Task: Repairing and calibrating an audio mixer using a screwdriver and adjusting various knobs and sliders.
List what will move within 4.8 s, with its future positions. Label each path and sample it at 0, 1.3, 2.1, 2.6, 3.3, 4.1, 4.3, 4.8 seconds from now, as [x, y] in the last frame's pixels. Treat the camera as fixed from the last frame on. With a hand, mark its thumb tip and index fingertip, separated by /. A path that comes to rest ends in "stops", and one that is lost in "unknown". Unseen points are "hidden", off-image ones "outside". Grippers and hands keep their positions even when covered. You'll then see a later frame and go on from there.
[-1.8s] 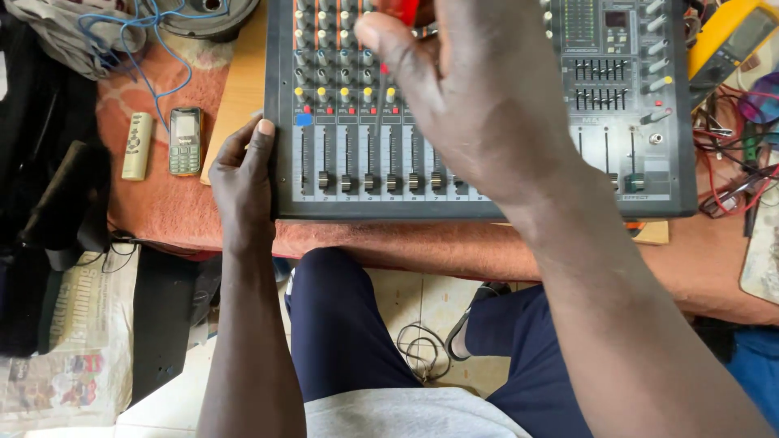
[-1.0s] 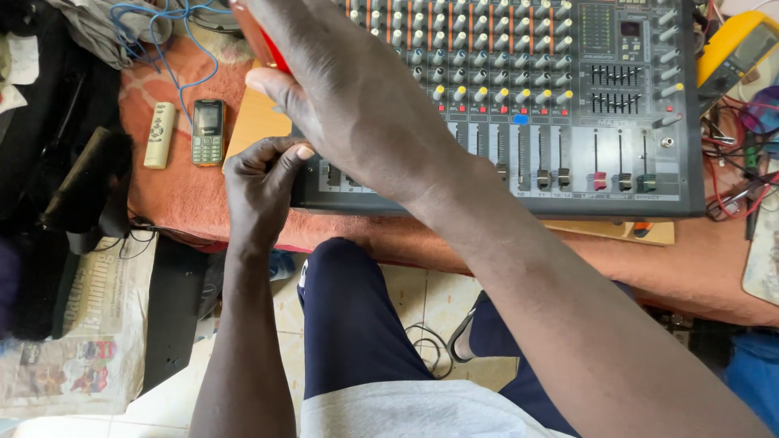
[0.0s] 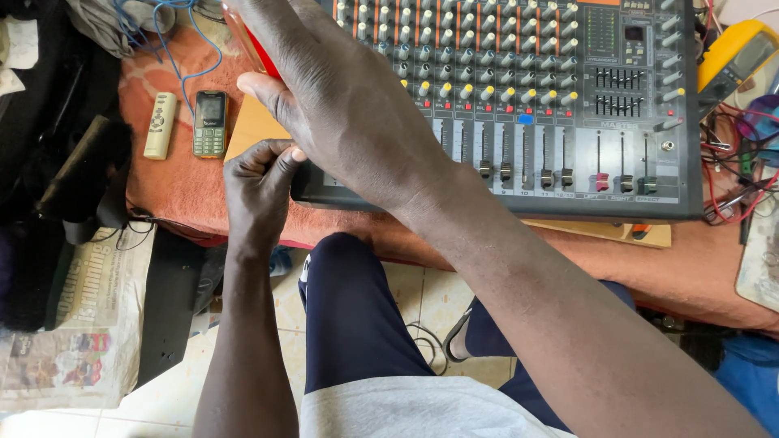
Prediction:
red-handled screwdriver: [259, 55] [265, 50] [272, 85] [266, 104] [254, 85] [253, 91] stops
left hand: [302, 148]/[307, 153] [310, 156]/[312, 157] [317, 166]/[314, 173] [311, 171]/[290, 186] [311, 169]/[291, 184] [310, 171]/[289, 186] [307, 175]/[290, 188] [310, 173]/[297, 189]
right hand: [248, 89]/outside [205, 85]/[207, 9] [206, 58]/[152, 2] [201, 68]/[154, 16] [203, 80]/[163, 27] [206, 74]/outside [205, 91]/[153, 30] [189, 87]/[152, 28]

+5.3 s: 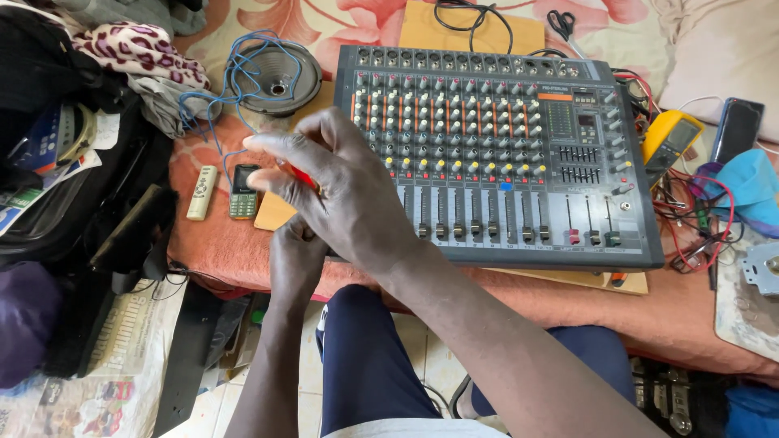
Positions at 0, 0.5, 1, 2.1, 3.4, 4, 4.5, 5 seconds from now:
red-handled screwdriver: [302, 176] [304, 172] hidden hidden [501, 116] [687, 135] [731, 142] [711, 142]
left hand: [327, 234]/[313, 247] [323, 215]/[314, 227] [320, 215]/[313, 225] [321, 216]/[307, 229] [353, 193]/[360, 189] [496, 251]/[491, 221] [494, 237]/[494, 222] [492, 237]/[493, 221]
right hand: [259, 181]/[253, 133] [260, 177]/[249, 130] [263, 170]/[250, 125] [269, 154]/[244, 115] [492, 103]/[533, 48] [701, 98]/[772, 61] [754, 102]/outside outside

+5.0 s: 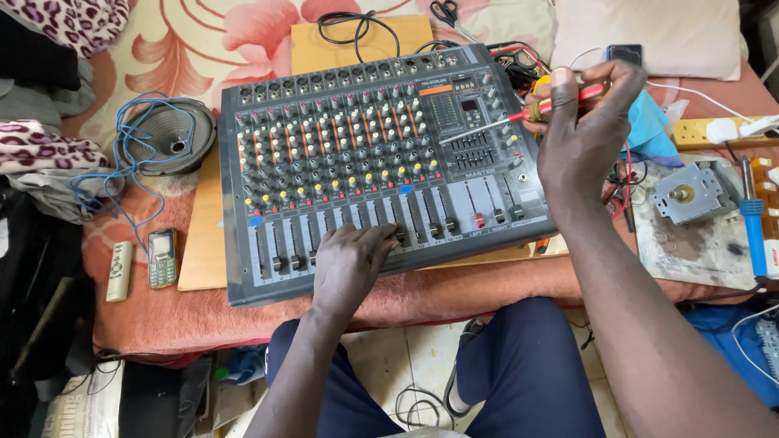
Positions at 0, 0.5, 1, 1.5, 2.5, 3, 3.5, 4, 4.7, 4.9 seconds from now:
red-handled screwdriver: [531, 113] [518, 129] [485, 135] [458, 143] [458, 158] stops
left hand: [395, 242]/[394, 227] [396, 240]/[392, 230] [398, 242]/[393, 231] [391, 236]/[390, 225] [172, 261]/[174, 256] [152, 270]/[156, 259] [200, 242]/[210, 235] [209, 241]/[206, 231] [188, 243]/[190, 232] [186, 233]/[185, 223]
right hand: [571, 70]/[585, 80] [586, 106]/[580, 112] [518, 136]/[515, 133] [468, 162]/[467, 143] [452, 173]/[456, 168] [452, 170]/[458, 168] [449, 175]/[452, 172] stops

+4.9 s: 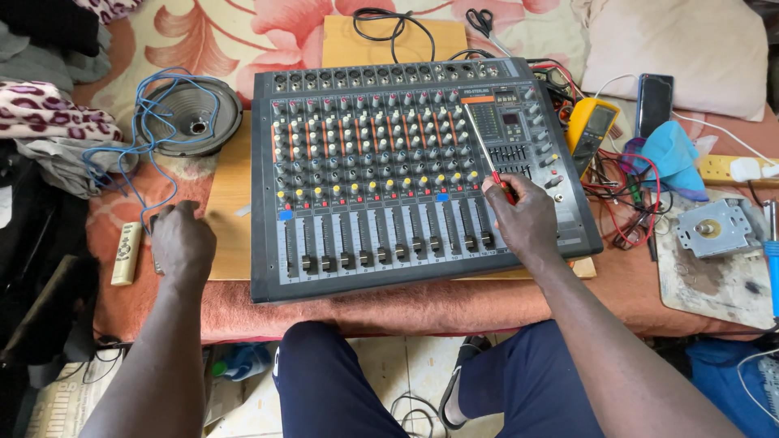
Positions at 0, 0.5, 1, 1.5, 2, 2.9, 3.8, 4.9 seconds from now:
left hand: [198, 217]/[196, 207] [243, 140]/[227, 136] [305, 149]/[272, 136] [300, 155]/[273, 140] [301, 155]/[273, 139] [302, 155]/[273, 137] [286, 163]/[260, 150] [292, 143]/[251, 137]

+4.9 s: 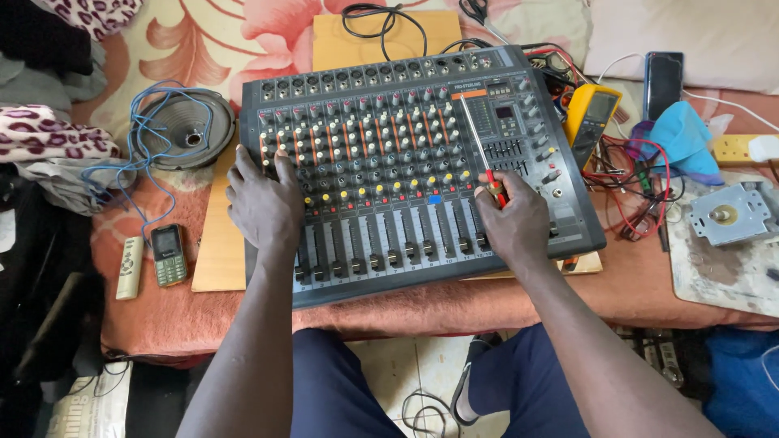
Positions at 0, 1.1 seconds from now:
red-handled screwdriver: [488, 168] [501, 113]
right hand: [481, 193]/[481, 178] [499, 141]/[510, 132]

